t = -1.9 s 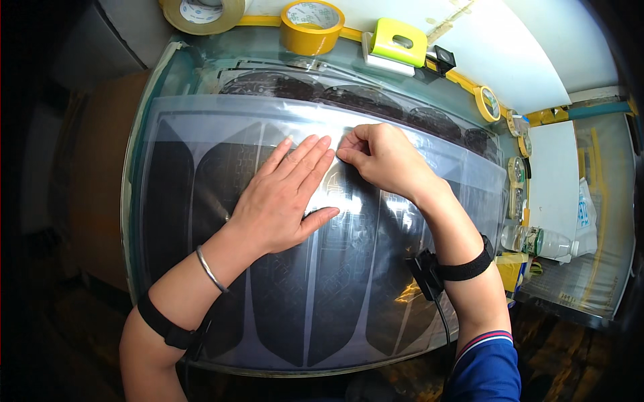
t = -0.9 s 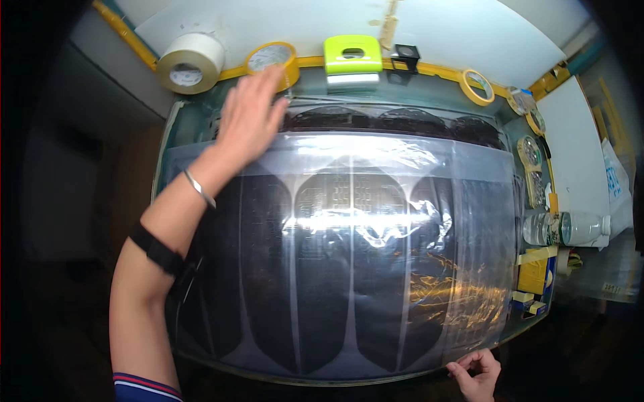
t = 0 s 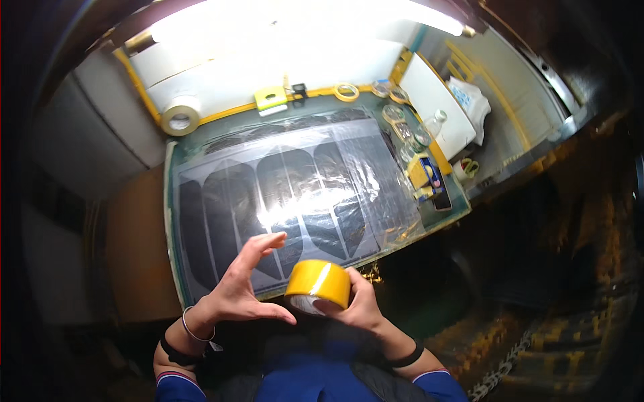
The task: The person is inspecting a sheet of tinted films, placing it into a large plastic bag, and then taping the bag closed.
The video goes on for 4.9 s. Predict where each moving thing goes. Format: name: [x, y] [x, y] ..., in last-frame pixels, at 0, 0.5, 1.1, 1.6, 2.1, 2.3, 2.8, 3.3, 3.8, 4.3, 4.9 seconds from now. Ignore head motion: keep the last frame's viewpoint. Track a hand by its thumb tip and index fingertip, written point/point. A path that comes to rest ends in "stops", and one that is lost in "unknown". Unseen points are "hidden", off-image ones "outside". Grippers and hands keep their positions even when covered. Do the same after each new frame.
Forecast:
wide yellow packing tape roll: [318, 286] [359, 303] [371, 328] [351, 347] [351, 348] [354, 355] [349, 345] [348, 350] [351, 354] [355, 356] [349, 351]
left hand: [295, 317]/[288, 240] [332, 308]/[332, 274] [337, 321]/[338, 297] [356, 364]/[349, 366] [346, 367]/[347, 372] [344, 367]/[347, 373] [343, 366]/[343, 373] [343, 366]/[339, 373] [342, 363]/[340, 363] [340, 369]/[341, 368] [357, 383]/[358, 386]
right hand: [316, 305]/[326, 281] [387, 336]/[368, 308] [394, 358]/[381, 346] [351, 374]/[352, 357] [349, 375]/[348, 362] unknown

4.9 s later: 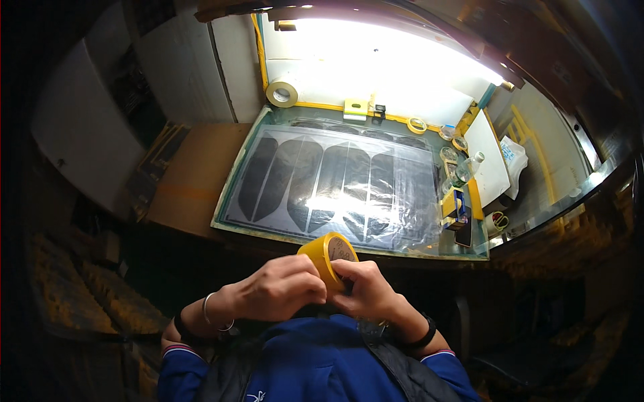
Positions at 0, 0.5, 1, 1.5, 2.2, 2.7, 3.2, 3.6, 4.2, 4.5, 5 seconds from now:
wide yellow packing tape roll: [329, 260] [328, 269] [328, 261] [325, 264] [325, 261] [321, 262] [331, 261] [331, 268] [366, 251] [442, 246] [439, 249]
left hand: [318, 293]/[318, 291] [312, 269]/[315, 263] [318, 308]/[321, 301] [318, 269]/[324, 256] [318, 259]/[319, 242] [316, 259]/[320, 253] [297, 221]/[302, 202] [315, 250]/[317, 248] [283, 227]/[283, 230] [216, 217]/[217, 222] [220, 219]/[221, 222]
right hand: [322, 295]/[332, 282] [319, 304]/[326, 287] [324, 293]/[328, 274] [317, 300]/[320, 279] [325, 288]/[323, 270] [316, 290]/[322, 271] [342, 243]/[338, 239] [327, 255]/[340, 226] [357, 272]/[374, 255] [436, 259]/[449, 251] [429, 258]/[438, 253]

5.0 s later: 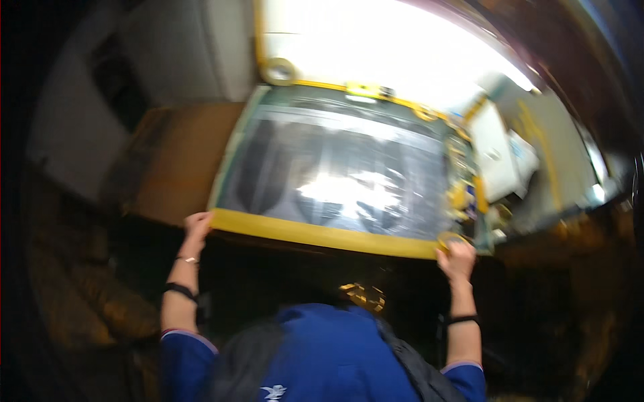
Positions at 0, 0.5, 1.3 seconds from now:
wide yellow packing tape roll: [452, 246] [451, 249] [354, 218]
left hand: [213, 212]/[214, 216] [205, 210]/[208, 214] [113, 273]/[117, 265]
right hand: [439, 253]/[448, 248] [438, 252]/[446, 250] [351, 238]/[362, 222]

